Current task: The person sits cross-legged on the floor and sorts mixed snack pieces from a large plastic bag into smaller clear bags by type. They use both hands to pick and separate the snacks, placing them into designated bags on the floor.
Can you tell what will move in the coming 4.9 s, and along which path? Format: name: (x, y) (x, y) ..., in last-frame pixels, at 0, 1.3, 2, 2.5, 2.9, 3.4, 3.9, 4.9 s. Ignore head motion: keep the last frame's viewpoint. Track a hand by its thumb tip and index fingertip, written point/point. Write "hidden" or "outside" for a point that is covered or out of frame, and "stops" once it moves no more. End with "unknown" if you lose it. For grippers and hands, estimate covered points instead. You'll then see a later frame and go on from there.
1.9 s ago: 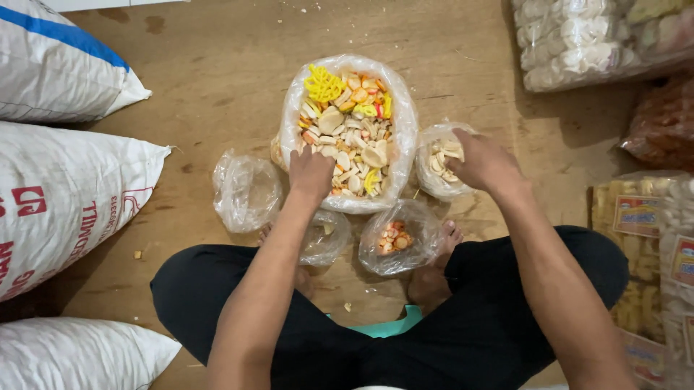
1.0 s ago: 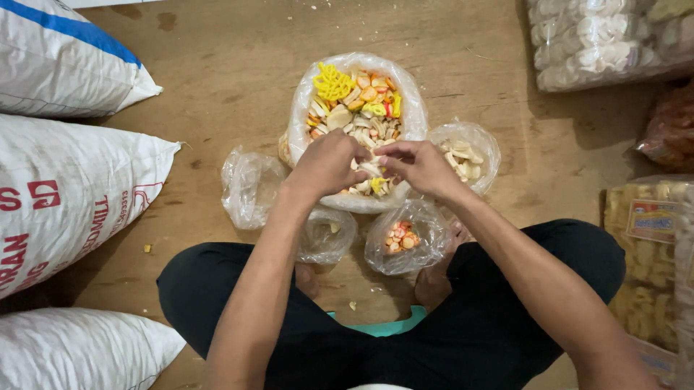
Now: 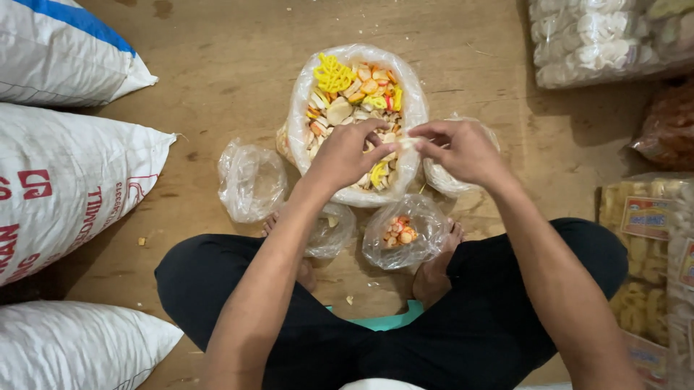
left hand: (391, 148)/(389, 131) (367, 159)/(372, 143) (384, 151)/(382, 123) (375, 154)/(371, 140) (360, 185)/(361, 177) (408, 147)/(388, 123) (354, 179)/(362, 171) (372, 163)/(372, 147)
right hand: (417, 146)/(409, 131) (404, 163)/(395, 140) (451, 151)/(448, 131) (440, 154)/(435, 142) (449, 155)/(445, 129) (396, 156)/(392, 133) (458, 167)/(452, 120) (433, 164)/(435, 151)

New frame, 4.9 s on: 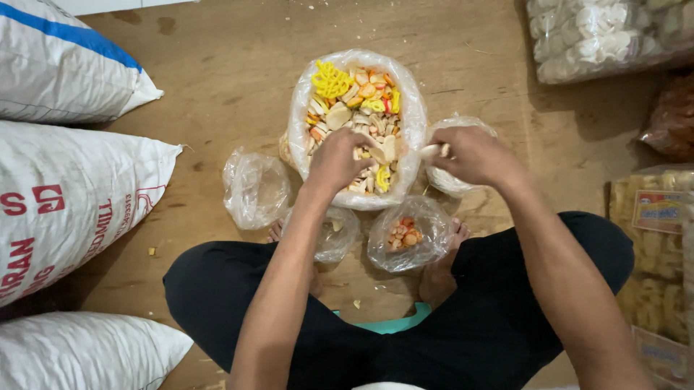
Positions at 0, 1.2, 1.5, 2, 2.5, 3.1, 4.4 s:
left hand: (372, 167)/(372, 151) (395, 132)/(394, 126) (396, 137)/(392, 125) (368, 184)/(368, 175) (371, 189)/(366, 183) (364, 173)/(357, 170) (339, 168)/(338, 166)
right hand: (432, 165)/(433, 152) (398, 153)/(400, 133) (398, 151)/(401, 134) (451, 148)/(454, 139) (440, 153)/(426, 120) (411, 170)/(400, 140) (433, 184)/(427, 169)

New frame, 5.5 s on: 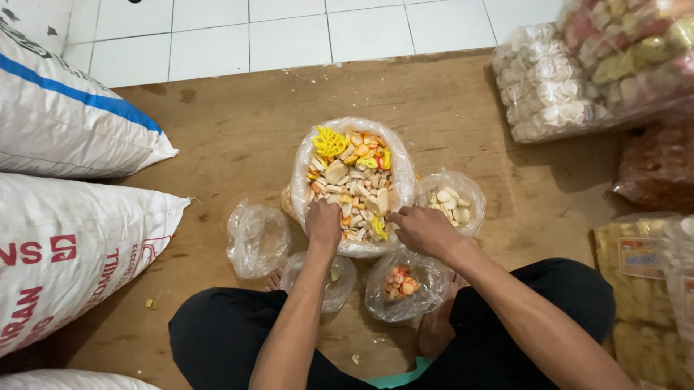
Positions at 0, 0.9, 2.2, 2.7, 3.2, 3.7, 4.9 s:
small clear bag of cream crackers: (451, 204) (451, 204) (451, 204) (451, 204) (451, 204) (451, 204) (465, 199)
left hand: (331, 220)/(331, 219) (365, 218)/(367, 208) (366, 230)/(356, 227) (395, 200)/(394, 199) (366, 222)/(364, 207) (375, 206)/(368, 198) (460, 215)/(456, 202)
right hand: (398, 234)/(393, 225) (386, 228)/(379, 206) (437, 190)/(435, 177) (403, 211)/(394, 185) (451, 213)/(439, 188) (411, 211)/(404, 190) (471, 226)/(474, 204)

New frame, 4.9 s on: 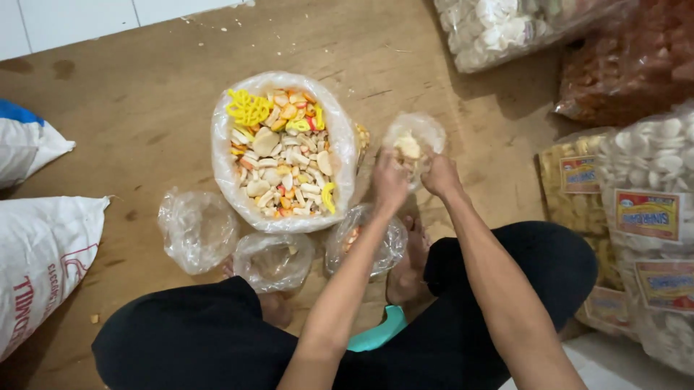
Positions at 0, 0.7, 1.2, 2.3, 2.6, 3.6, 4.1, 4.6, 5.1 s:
small clear bag of cream crackers: (412, 149) (396, 161) (393, 172) stops
left hand: (409, 167)/(403, 154) (420, 222)/(412, 198) (260, 231)/(251, 213) (301, 215)/(295, 194) (330, 198)/(322, 179) (323, 194)/(304, 181) (314, 212)/(301, 196) (323, 212)/(317, 193) (321, 210)/(302, 157)
right hand: (422, 175)/(423, 150) (404, 170)/(409, 150) (308, 173)/(288, 156) (388, 155)/(381, 146) (397, 153)/(385, 135) (357, 178)/(343, 157) (315, 205)/(297, 169) (318, 182)/(320, 178) (317, 171)/(321, 168)

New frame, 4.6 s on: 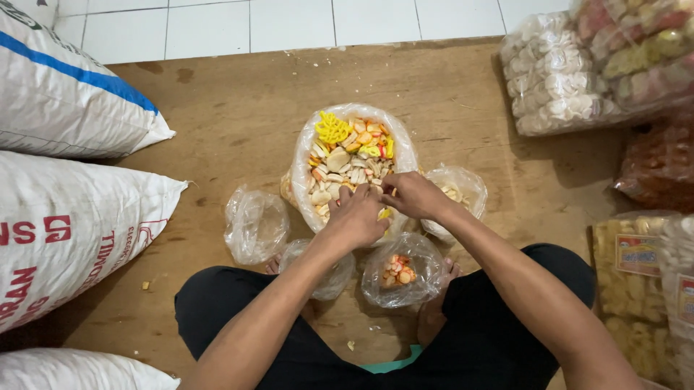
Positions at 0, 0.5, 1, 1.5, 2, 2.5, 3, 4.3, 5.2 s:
large oval cream cracker: hidden hidden (411, 182) hidden hidden hidden (457, 215) stops
left hand: (386, 223)/(381, 207) (385, 221)/(378, 172) (404, 209)/(404, 161) (360, 210)/(365, 204) (369, 212)/(369, 212) (384, 196)/(379, 193) (373, 223)/(376, 212) (367, 216)/(370, 214) (401, 197)/(398, 187)
right hand: (381, 199)/(383, 197) (385, 188)/(388, 187) (418, 184)/(420, 177) (450, 204)/(455, 191) (415, 196)/(414, 184) (392, 193)/(389, 181) (450, 192)/(447, 186) (454, 188)/(453, 182) (403, 193)/(402, 186)

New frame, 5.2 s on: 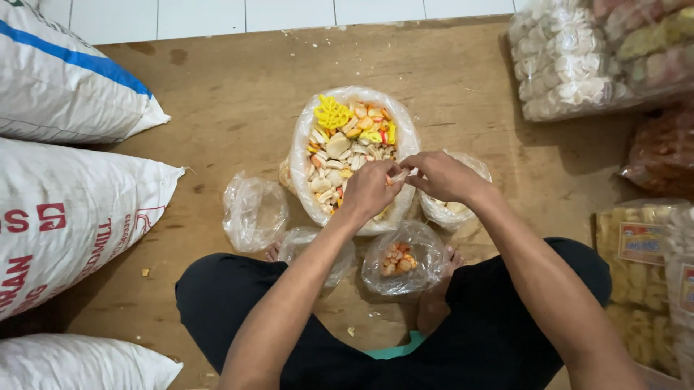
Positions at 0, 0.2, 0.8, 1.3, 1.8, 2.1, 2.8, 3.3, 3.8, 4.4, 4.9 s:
left hand: (402, 185)/(399, 174) (404, 186)/(401, 171) (375, 177)/(374, 162) (368, 199)/(377, 192) (372, 195)/(374, 188) (388, 184)/(383, 176) (402, 187)/(399, 172) (363, 205)/(363, 199) (364, 202)/(363, 204) (362, 202)/(361, 206) (367, 201)/(363, 196)
right hand: (405, 180)/(403, 173) (412, 182)/(412, 177) (454, 180)/(457, 176) (444, 185)/(437, 176) (438, 188)/(430, 179) (405, 183)/(400, 170) (424, 182)/(425, 177) (451, 182)/(449, 174) (438, 191)/(434, 182) stops

